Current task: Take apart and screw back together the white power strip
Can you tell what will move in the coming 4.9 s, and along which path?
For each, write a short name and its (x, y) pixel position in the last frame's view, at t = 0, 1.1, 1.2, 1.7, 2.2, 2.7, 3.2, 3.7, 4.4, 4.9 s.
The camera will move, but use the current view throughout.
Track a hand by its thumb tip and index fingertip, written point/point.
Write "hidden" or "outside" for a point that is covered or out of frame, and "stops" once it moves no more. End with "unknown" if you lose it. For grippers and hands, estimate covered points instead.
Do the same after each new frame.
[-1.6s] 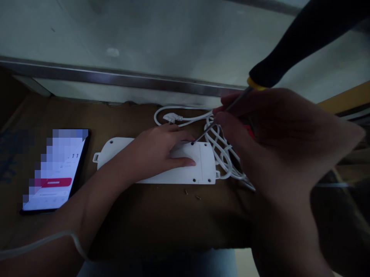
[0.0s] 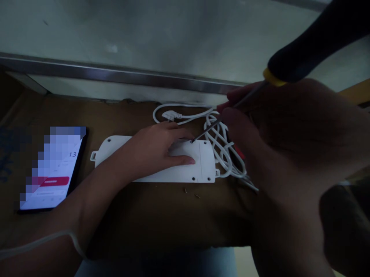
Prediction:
black and yellow screwdriver: hidden hidden hidden hidden hidden (209, 42) (187, 81) (192, 84) (177, 89) (176, 91)
small metal screw: hidden (180, 159) (189, 181) (195, 194) (188, 188) stops
left hand: (193, 159)/(193, 139) (183, 161)/(183, 163) (187, 181)/(188, 184) (195, 197)/(199, 198) (165, 126)/(169, 124) (166, 108)/(165, 134) (165, 107)/(159, 137) (167, 108)/(161, 137) (174, 112)/(156, 139) (174, 111)/(156, 139)

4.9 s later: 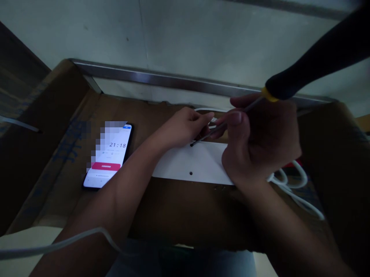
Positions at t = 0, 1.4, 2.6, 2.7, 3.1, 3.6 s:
black and yellow screwdriver: (269, 93) (281, 92) (248, 81) (246, 82) (237, 79) (247, 80)
left hand: (225, 113)/(202, 137) (221, 115)/(205, 137) (252, 89)/(256, 97) (252, 91)/(247, 97) (256, 100)/(233, 102) (253, 85)/(262, 90)
right hand: (229, 120)/(233, 101) (246, 112)/(238, 102) (212, 125)/(214, 112) (203, 130)/(211, 118) (202, 131)/(208, 127) (208, 135)/(207, 133)

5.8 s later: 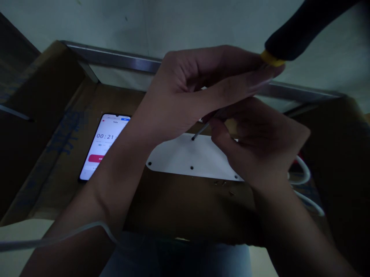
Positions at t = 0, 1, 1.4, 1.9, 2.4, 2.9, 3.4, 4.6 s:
left hand: (264, 77)/(277, 73) (266, 79)/(274, 76) (264, 79)/(279, 76) (267, 80)/(282, 79) (267, 80)/(284, 78) (266, 80)/(277, 77) (263, 79)/(270, 78) (266, 80)/(278, 81)

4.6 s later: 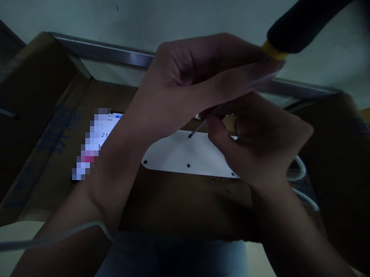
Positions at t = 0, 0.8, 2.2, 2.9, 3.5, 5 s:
black and yellow screwdriver: (275, 52) (274, 51) (260, 53) (269, 57) (276, 53) (274, 109)
left hand: (264, 72)/(278, 72) (264, 72)/(278, 71) (255, 79)/(269, 77) (255, 86)/(273, 74) (262, 81)/(272, 71) (274, 129)/(271, 128)
right hand: (210, 123)/(210, 123) (210, 124)/(209, 122) (206, 123)/(208, 122) (207, 121)/(211, 126) (207, 120)/(210, 124) (204, 164)/(202, 162)

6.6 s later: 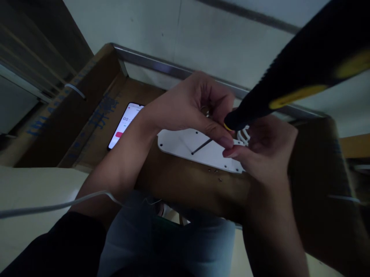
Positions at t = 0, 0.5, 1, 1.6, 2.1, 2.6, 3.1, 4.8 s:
black and yellow screwdriver: (230, 125) (233, 121) (243, 114) (242, 125) (239, 123) (235, 116) (282, 95) (187, 70)
left hand: (235, 147)/(219, 131) (247, 152)/(223, 135) unknown
right hand: (210, 151)/(222, 123) (215, 137)/(251, 129) (215, 127)/(237, 125) (205, 140)/(231, 122) (206, 139)/(221, 126) (216, 136)/(227, 110) (246, 110)/(264, 93) unknown

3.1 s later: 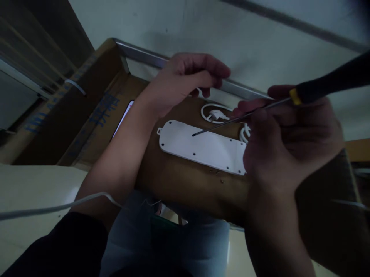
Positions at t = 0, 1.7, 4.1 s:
black and yellow screwdriver: (295, 96) (195, 68) (185, 63)
left hand: (216, 83)/(226, 79) (249, 64)/(215, 61) (188, 29)/(205, 31)

